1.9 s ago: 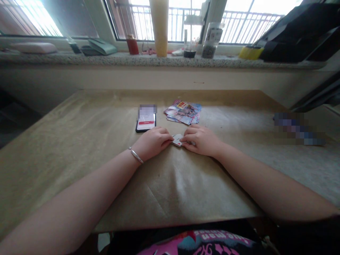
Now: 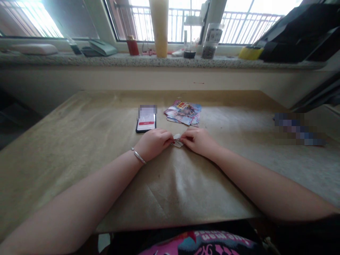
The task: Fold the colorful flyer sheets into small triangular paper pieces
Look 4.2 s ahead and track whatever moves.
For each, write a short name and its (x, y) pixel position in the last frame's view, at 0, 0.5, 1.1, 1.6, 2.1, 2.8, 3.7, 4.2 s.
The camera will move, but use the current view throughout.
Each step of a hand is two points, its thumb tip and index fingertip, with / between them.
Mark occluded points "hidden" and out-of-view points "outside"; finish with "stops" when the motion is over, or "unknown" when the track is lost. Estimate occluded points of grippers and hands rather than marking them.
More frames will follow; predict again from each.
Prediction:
left hand: (171, 140)/(170, 142) (172, 139)/(168, 142) (168, 140)/(166, 142) (167, 139)/(167, 141) (168, 139)/(169, 140) (174, 141)/(173, 141) (164, 139)/(162, 140) (165, 138)/(165, 140)
right hand: (182, 140)/(182, 142) (180, 140)/(181, 141) (191, 141)/(191, 142) (183, 142)/(181, 136) (185, 141)/(183, 141) (178, 140)/(180, 142) (190, 143)/(190, 144) (187, 141)/(186, 141)

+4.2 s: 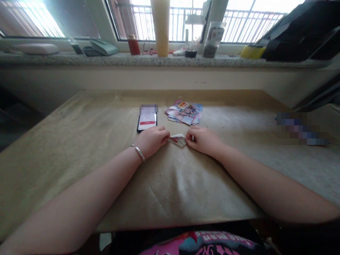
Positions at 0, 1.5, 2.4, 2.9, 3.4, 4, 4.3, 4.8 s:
left hand: (166, 138)/(166, 140) (171, 136)/(171, 135) (171, 138)/(172, 138) (168, 140)/(170, 142) (163, 141)/(167, 143) (164, 141)/(168, 144) (163, 141)/(168, 144) (169, 144)/(177, 145)
right hand: (188, 141)/(188, 141) (188, 136)/(189, 138) (185, 137)/(184, 137) (185, 140)/(186, 141) (186, 142)/(186, 144) (184, 145)/(176, 146) (184, 148)/(177, 150) (188, 147)/(180, 151)

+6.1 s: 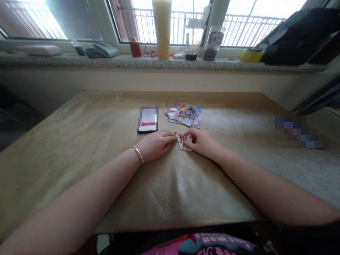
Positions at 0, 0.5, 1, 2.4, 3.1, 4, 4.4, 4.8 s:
left hand: (172, 144)/(179, 140) (172, 148)/(183, 139) (173, 148)/(183, 141) (175, 151)/(185, 148) (180, 155)/(188, 144) (175, 155)/(186, 148) (174, 153)/(185, 149) (182, 159)/(183, 146)
right hand: (183, 144)/(183, 139) (184, 138)/(181, 135) (182, 138)/(179, 131) (183, 146)/(178, 134) (186, 149)/(182, 135) (187, 140)/(190, 138) (187, 135)/(188, 135) (187, 138)/(188, 137)

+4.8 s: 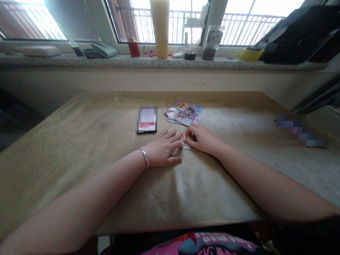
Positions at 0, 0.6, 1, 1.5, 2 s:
left hand: (181, 160)/(182, 147) (178, 152)/(180, 138) (177, 151)/(181, 147) (175, 150)/(178, 148) (176, 146)/(174, 146)
right hand: (186, 138)/(187, 137) (183, 146)/(186, 139) (187, 145)/(187, 139) (186, 144)/(189, 142) (185, 145)/(189, 146)

